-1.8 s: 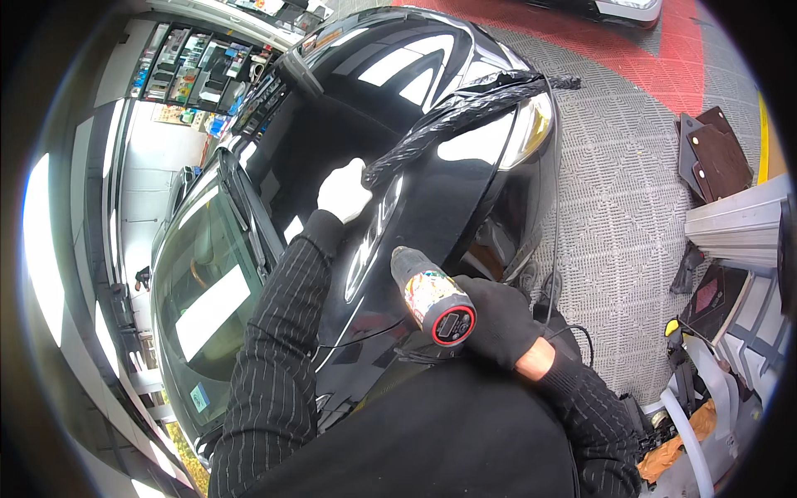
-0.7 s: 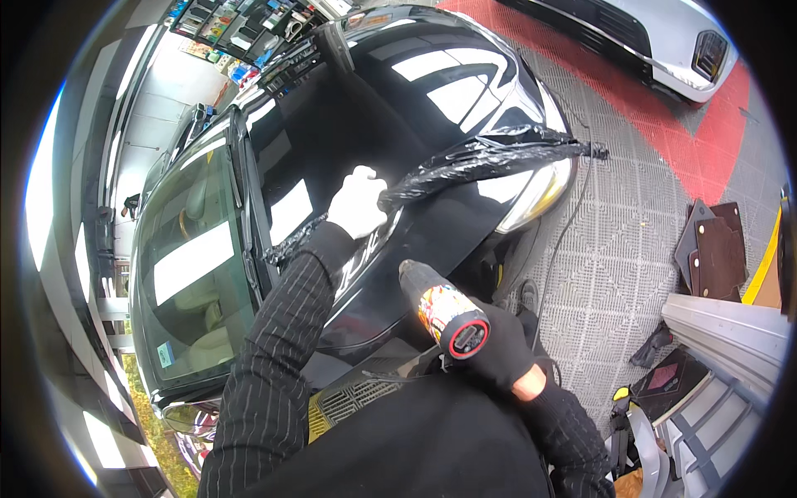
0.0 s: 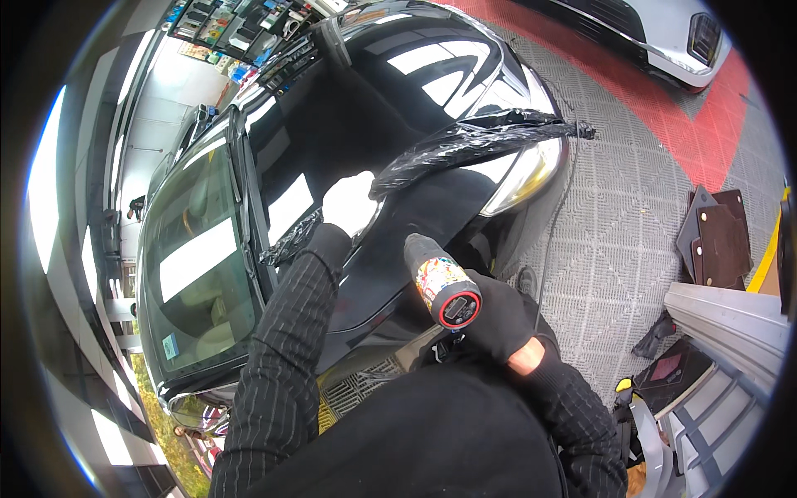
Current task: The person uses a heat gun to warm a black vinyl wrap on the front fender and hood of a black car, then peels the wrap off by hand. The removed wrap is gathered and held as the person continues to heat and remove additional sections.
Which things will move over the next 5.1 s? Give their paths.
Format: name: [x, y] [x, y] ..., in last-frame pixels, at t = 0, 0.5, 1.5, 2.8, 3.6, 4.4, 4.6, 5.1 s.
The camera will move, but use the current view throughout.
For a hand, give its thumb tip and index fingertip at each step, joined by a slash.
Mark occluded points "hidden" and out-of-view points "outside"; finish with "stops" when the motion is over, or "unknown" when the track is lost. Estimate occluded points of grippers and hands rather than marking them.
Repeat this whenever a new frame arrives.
sticker-covered heat gun: [441, 280] [449, 278] [506, 278] [426, 294] [417, 353] hidden hidden [341, 355]
bunched black vinyl wrap: [430, 154] [423, 164] [420, 169] [397, 179] [384, 189] stops
left hand: [375, 190]/[370, 191] [382, 199]/[377, 189] [432, 165]/[430, 167] [327, 227]/[331, 208] [307, 249]/[323, 224] [293, 258]/[300, 236] [296, 257]/[298, 234] [303, 244]/[302, 233]
right hand: [448, 304]/[459, 285] [469, 296]/[467, 262] [516, 285]/[509, 270] [445, 315]/[435, 273] [432, 381]/[426, 336] unknown

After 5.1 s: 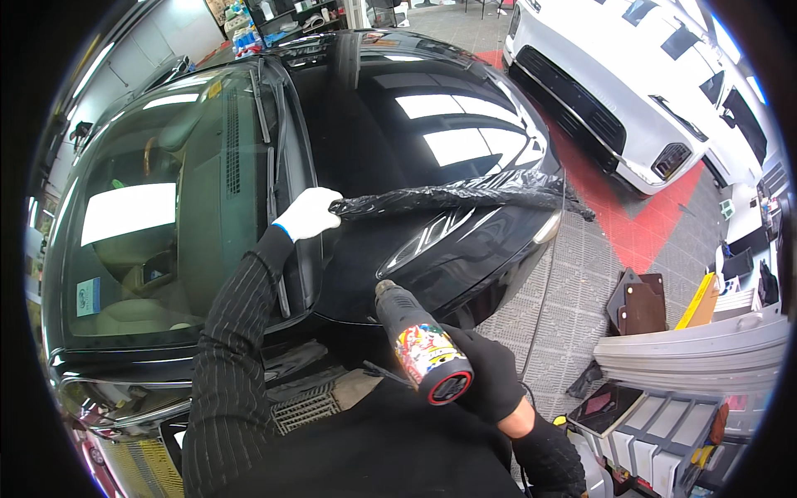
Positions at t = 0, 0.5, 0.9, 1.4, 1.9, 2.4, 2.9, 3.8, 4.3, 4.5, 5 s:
sticker-covered heat gun: [421, 345] [430, 327] [390, 341] [377, 349] [358, 345] [349, 342] [357, 340] [378, 340] [393, 340] [391, 340] [397, 336]
bunched black vinyl wrap: [455, 195] [450, 194] [442, 196] [439, 196] [440, 194] [436, 197] [437, 198] [450, 196] [455, 201] [454, 198] [449, 195]
left hand: [335, 222]/[336, 210] [333, 219]/[334, 208] [335, 223]/[336, 211] [338, 224]/[345, 213] [333, 216]/[334, 210] [335, 222]/[335, 216] [342, 223]/[346, 216] [340, 221]/[345, 210] [340, 230]/[343, 213] [348, 225]/[356, 207] [347, 224]/[343, 213]
right hand: [435, 377]/[440, 331] [431, 356]/[445, 316] [405, 367]/[413, 323] [396, 370]/[398, 329] [377, 368]/[381, 324] [370, 360]/[370, 321] [369, 358]/[373, 319] [390, 363]/[395, 326] [399, 364]/[410, 327] [398, 365]/[408, 326] [404, 360]/[415, 324]

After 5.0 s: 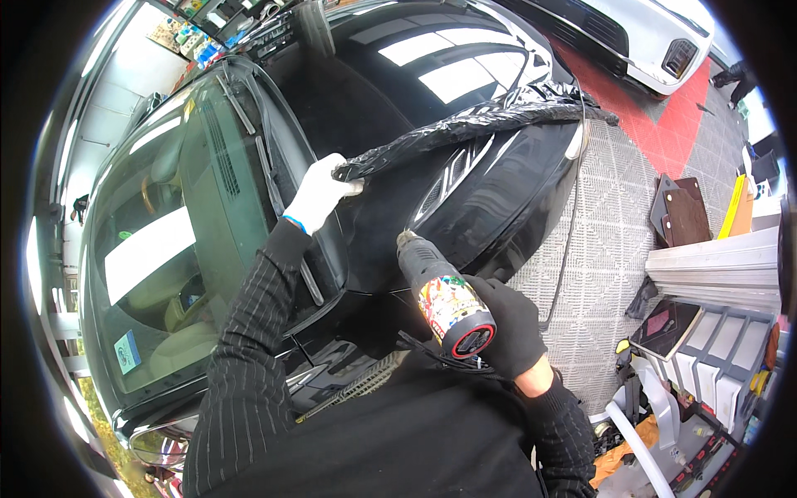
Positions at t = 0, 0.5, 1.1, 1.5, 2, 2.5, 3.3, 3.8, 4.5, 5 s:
sticker-covered heat gun: [445, 298] [459, 296] [471, 299] [464, 289] [457, 275] [471, 280] [510, 284] [516, 263] [534, 266] [530, 257]
bunched black vinyl wrap: [463, 127] [465, 126] [484, 122] [474, 122] [475, 121] [479, 119] [487, 118] [487, 124] [496, 121] [494, 123]
left hand: [361, 188]/[353, 177] [356, 196]/[354, 164] [374, 193]/[373, 167] [365, 179]/[365, 164] [372, 177]/[368, 163] [373, 185]/[367, 171] [387, 169]/[380, 156] [392, 178]/[384, 167] [419, 176]/[401, 166] [407, 171]/[401, 161]
right hand: [457, 322]/[460, 280] [473, 322]/[478, 280] [482, 324]/[486, 290] [468, 322]/[475, 274] [463, 304]/[474, 267] [480, 309]/[487, 274] [513, 314]/[522, 271] [522, 291]/[523, 254] [542, 301]/[544, 255] [537, 290]/[540, 247]

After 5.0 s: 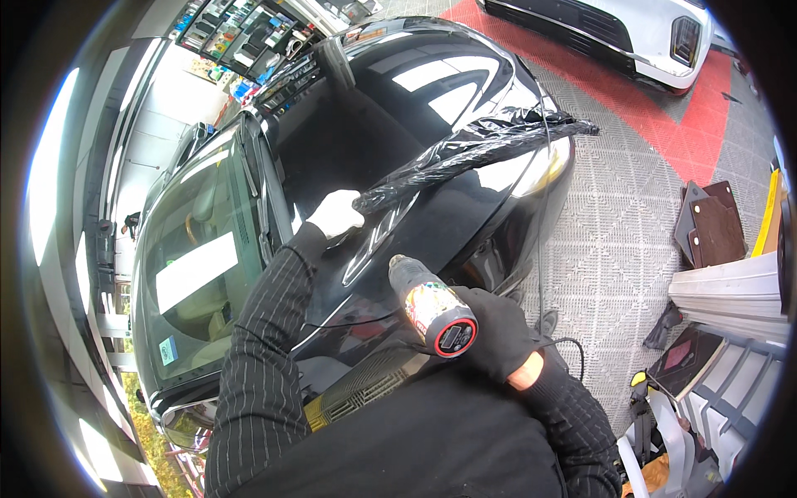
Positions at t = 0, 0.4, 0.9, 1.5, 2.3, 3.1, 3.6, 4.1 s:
sticker-covered heat gun: [431, 306] [431, 305] [448, 293] [441, 280] [447, 277] [455, 268] [468, 250] [461, 252]
bunched black vinyl wrap: [446, 166] [444, 166] [452, 162] [451, 164] [456, 156] [457, 150] [460, 143] [468, 145]
left hand: [362, 224]/[362, 214] [365, 228]/[363, 218] [376, 221]/[375, 205] [374, 217]/[368, 210] [387, 210]/[383, 197] [392, 200]/[391, 186] [392, 187]/[394, 182] [408, 184]/[406, 180]
right hand: [435, 336]/[446, 297] [434, 334]/[445, 295] [460, 318]/[467, 286] [448, 306]/[457, 274] [455, 299]/[464, 270] [463, 288]/[471, 263] [481, 273]/[487, 244] [474, 274]/[480, 249]

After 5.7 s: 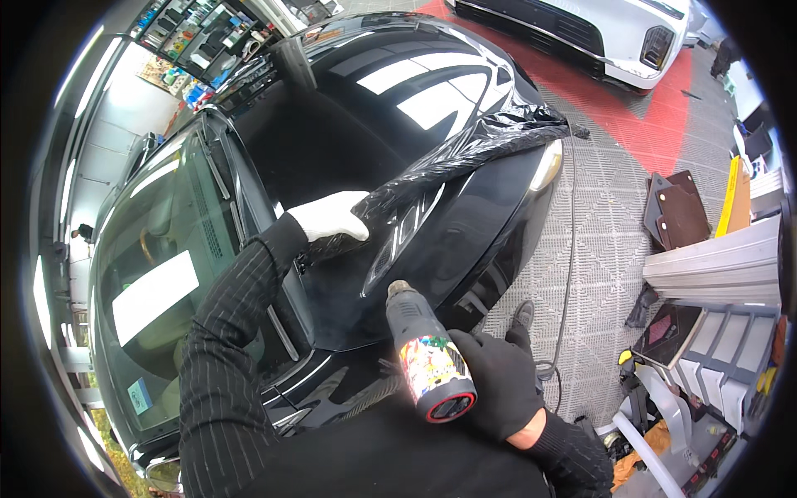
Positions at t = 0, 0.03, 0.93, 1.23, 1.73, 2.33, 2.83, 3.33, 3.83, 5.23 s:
sticker-covered heat gun: [427, 356] [427, 353] [410, 347] [407, 344] [402, 348] [398, 382] [400, 386] [404, 397] stops
bunched black vinyl wrap: [430, 172] [430, 171] [428, 176] [427, 174] [426, 176] [424, 178] [423, 181] [423, 183] [419, 186] [414, 189]
left hand: [366, 235]/[384, 216] [367, 235]/[383, 216] [382, 227]/[386, 215] [378, 226]/[388, 213] [370, 230]/[387, 211] [370, 230]/[384, 213] [372, 221]/[383, 220] [372, 226]/[379, 234] [367, 237]/[383, 234] [360, 244]/[372, 236]
right hand: [445, 375]/[448, 336] [443, 373]/[447, 335] [422, 371]/[429, 334] [419, 371]/[428, 332] [417, 372]/[425, 333] [423, 403]/[422, 358] [426, 410]/[425, 360] [429, 419]/[425, 368] [425, 413]/[426, 374] [425, 408]/[424, 379]

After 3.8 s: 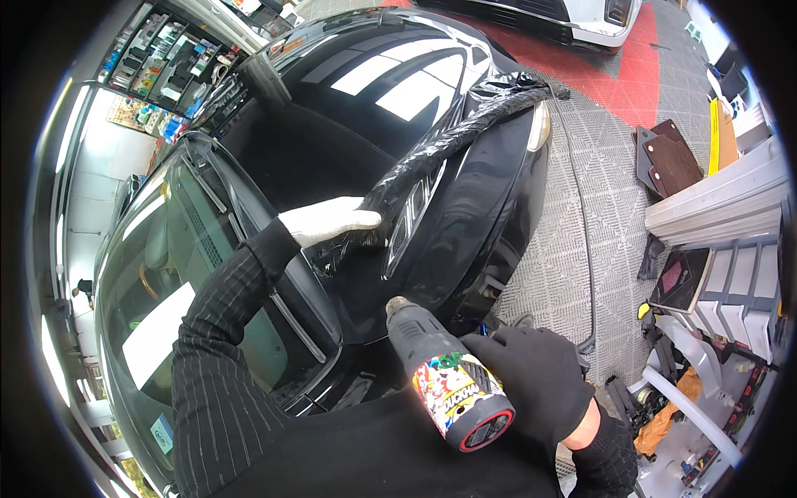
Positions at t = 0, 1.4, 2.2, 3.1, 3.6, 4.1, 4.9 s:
sticker-covered heat gun: [448, 377] [444, 376] [435, 378] [433, 391] [402, 384] [384, 387] [377, 388]
bunched black vinyl wrap: [421, 162] [417, 164] [419, 166] [411, 168] [404, 167] [402, 168] [398, 170]
left hand: [378, 219]/[392, 217] [372, 228]/[382, 220] [363, 243]/[368, 241] [349, 253]/[354, 241] [317, 251]/[345, 219] [324, 257]/[345, 224] [319, 251]/[328, 237]
right hand: [475, 386]/[469, 345] [470, 385]/[465, 353] [462, 393]/[455, 354] [463, 400]/[450, 361] [433, 392]/[420, 357] [416, 390]/[399, 362] [404, 396]/[391, 364]

